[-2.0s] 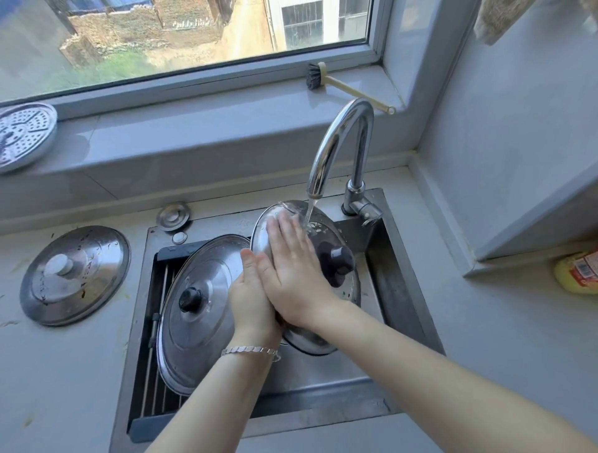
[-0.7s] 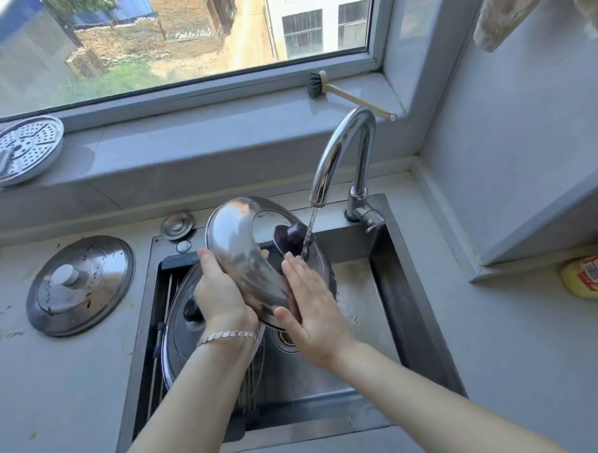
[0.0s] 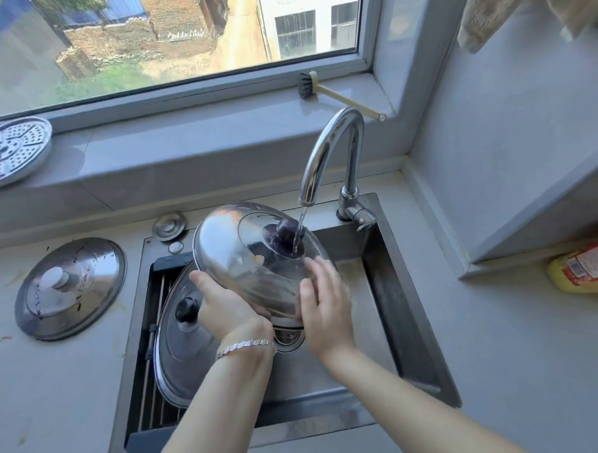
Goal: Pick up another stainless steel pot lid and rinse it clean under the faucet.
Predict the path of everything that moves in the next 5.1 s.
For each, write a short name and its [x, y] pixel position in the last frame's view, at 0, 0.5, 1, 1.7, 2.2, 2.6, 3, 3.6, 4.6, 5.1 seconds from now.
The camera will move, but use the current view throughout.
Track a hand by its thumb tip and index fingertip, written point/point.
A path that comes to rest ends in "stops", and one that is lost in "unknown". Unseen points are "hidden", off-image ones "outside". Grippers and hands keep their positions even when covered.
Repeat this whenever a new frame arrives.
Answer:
steel pot lid with glass center and dark purple knob: [264, 264] [262, 270] [287, 283] [294, 298] [261, 279] [258, 271] [263, 281] [282, 286] [305, 292] [329, 301]
left hand: [190, 263]/[224, 269] [188, 269]/[225, 275] [214, 267]/[251, 268] [224, 263]/[264, 289] [190, 247]/[231, 259] [188, 236]/[227, 247] [187, 250]/[222, 259] [220, 242]/[248, 262] [228, 283]/[258, 289] [279, 257]/[274, 244]
right hand: [301, 273]/[299, 252] [314, 263]/[327, 254] [330, 250]/[328, 236] [292, 218]/[289, 232] [278, 240]/[288, 253] [282, 234]/[281, 244] [293, 223]/[279, 241] [322, 243]/[316, 263] [368, 258]/[339, 273] [366, 303]/[351, 314]

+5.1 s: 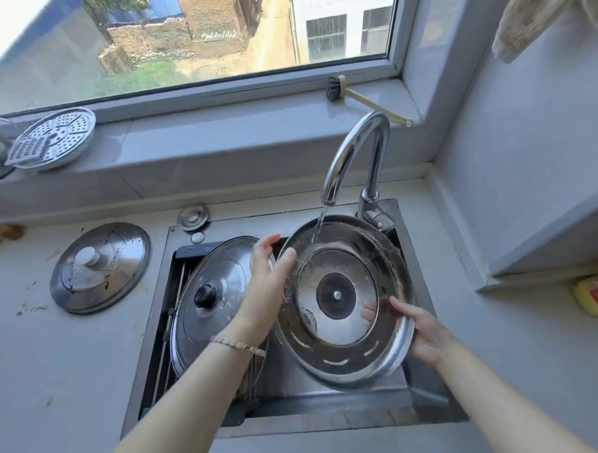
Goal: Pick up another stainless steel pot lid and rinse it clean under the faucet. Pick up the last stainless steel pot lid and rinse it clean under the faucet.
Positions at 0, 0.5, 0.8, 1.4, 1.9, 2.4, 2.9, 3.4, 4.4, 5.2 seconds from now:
steel pot lid with glass center and dark purple knob: [342, 299] [379, 297] [343, 306] [335, 296] [375, 326] [366, 347] [183, 338] [185, 344] [163, 345] [177, 326]
left hand: [297, 251]/[293, 240] [297, 290]/[314, 308] [283, 274]/[287, 280] [311, 272]/[300, 278] [310, 293]/[314, 298] [250, 337]/[257, 337] [133, 362]/[139, 354] [133, 373]/[140, 362] [98, 315]/[104, 310] [94, 267]/[91, 252]
right hand: [379, 305]/[362, 315] [403, 231]/[406, 252] [380, 254]/[387, 248] [307, 292]/[314, 306] [382, 285]/[383, 285] [373, 294]/[375, 297] [218, 286]/[223, 287] [201, 316]/[225, 312] [154, 280]/[165, 271] [154, 267]/[158, 268]

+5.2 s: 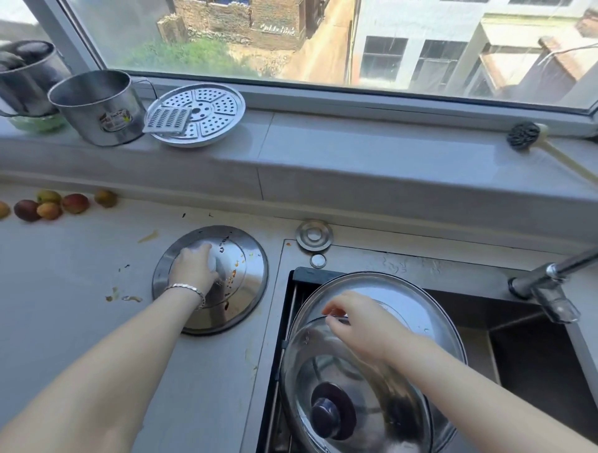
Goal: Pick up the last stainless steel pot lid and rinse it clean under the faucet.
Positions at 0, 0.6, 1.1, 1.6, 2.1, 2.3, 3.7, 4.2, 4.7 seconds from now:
steel pot lid with glass center and dark purple knob: [353, 397] [407, 412] stops
steel pot lid with white knob: [211, 278] [446, 376] outside [594, 424] [562, 380] [565, 377] [567, 378] [558, 392] [581, 387]
chrome faucet handle: [558, 305] [558, 305] [558, 305] [558, 305] [569, 305] [573, 307] outside stops
left hand: [210, 270]/[206, 251] [442, 348]/[422, 311] outside [566, 385]/[565, 415] [508, 320]/[516, 366] [506, 317]/[515, 364] [513, 338]/[506, 366] [511, 350]/[538, 412] [522, 346]/[528, 368]
right hand: [325, 309]/[318, 306] [508, 298]/[515, 305] outside outside [557, 309]/[555, 327] [562, 317]/[566, 324] [548, 392]/[513, 323] [522, 331]/[531, 297] [536, 369]/[489, 305]

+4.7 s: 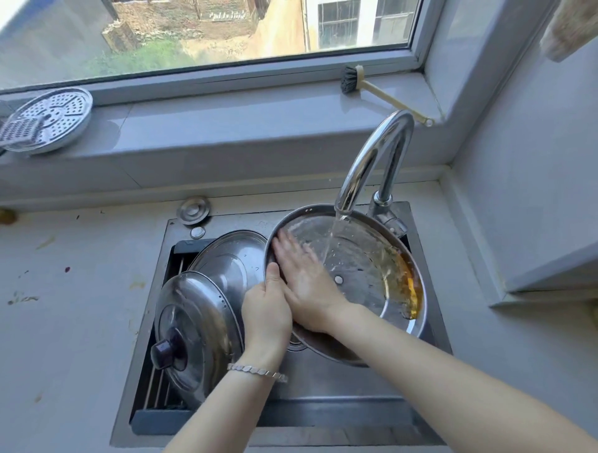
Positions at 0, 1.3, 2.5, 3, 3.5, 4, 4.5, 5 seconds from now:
steel pot lid with white knob: [344, 284] [351, 301] [317, 270] [365, 325] [347, 305] [335, 296] [322, 299] [317, 282]
left hand: [271, 258]/[293, 277] [278, 248]/[277, 283] [258, 247]/[269, 279] [325, 281]/[303, 300] [299, 259]/[311, 281] [272, 255]/[297, 288] [269, 257]/[297, 291] [273, 264]/[272, 317]
right hand: [273, 274]/[272, 234] [295, 244]/[319, 221] [315, 338]/[324, 326] [385, 327]/[377, 317] [322, 233]/[341, 208] [304, 224]/[330, 208] [281, 231]/[310, 205] [353, 214]/[333, 229]

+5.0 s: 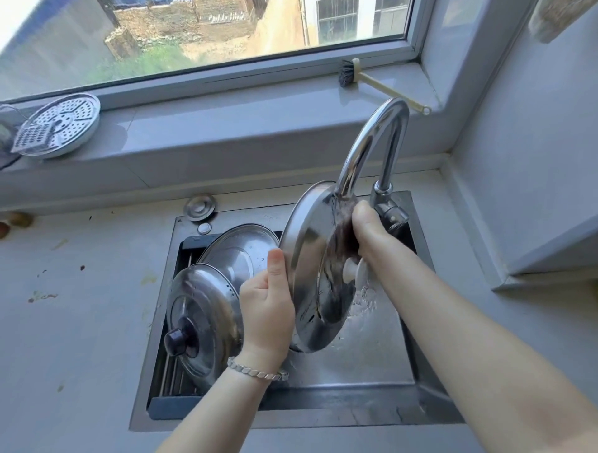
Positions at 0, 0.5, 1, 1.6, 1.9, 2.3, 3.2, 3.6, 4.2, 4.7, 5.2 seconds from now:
steel pot lid with white knob: [320, 267] [292, 245] [290, 252] [269, 247] [284, 254] [315, 284] [339, 292] [347, 265] [380, 314] [342, 286] [372, 302]
left hand: [276, 248]/[276, 297] [222, 224]/[250, 232] [219, 237]/[248, 247] [196, 251]/[232, 256] [212, 247]/[241, 257] [232, 246]/[262, 256] [261, 271]/[286, 271] [274, 284]/[299, 290] [318, 269]/[319, 303] [269, 238]/[286, 239] [283, 263]/[298, 285]
right hand: [353, 203]/[334, 218] [284, 284]/[276, 252] [283, 270]/[278, 237] [313, 253]/[317, 231] [307, 271]/[310, 238] [354, 216]/[344, 226] [380, 248]/[373, 265] [377, 217]/[384, 193] [398, 289]/[394, 312] [412, 241]/[386, 261] [410, 220]/[429, 243]

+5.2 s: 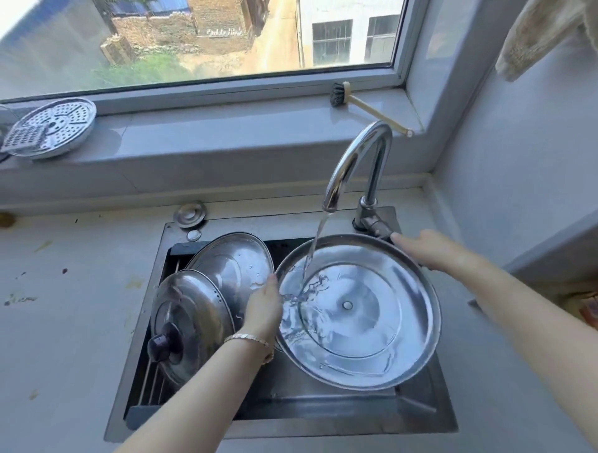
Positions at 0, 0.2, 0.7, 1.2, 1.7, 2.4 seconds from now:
steel pot lid with white knob: [355, 310] [327, 320] [324, 310] [368, 333] [377, 354] [172, 288]
left hand: [270, 271]/[284, 293] [267, 265]/[275, 288] [286, 284]/[289, 296] [290, 304]/[299, 312] [266, 338]/[273, 342] [118, 307]/[125, 294]
right hand: [392, 233]/[409, 256] [370, 248]/[371, 252] [305, 284]/[304, 296] [367, 281]/[369, 275] [381, 291]/[381, 294] [201, 241]/[210, 248]

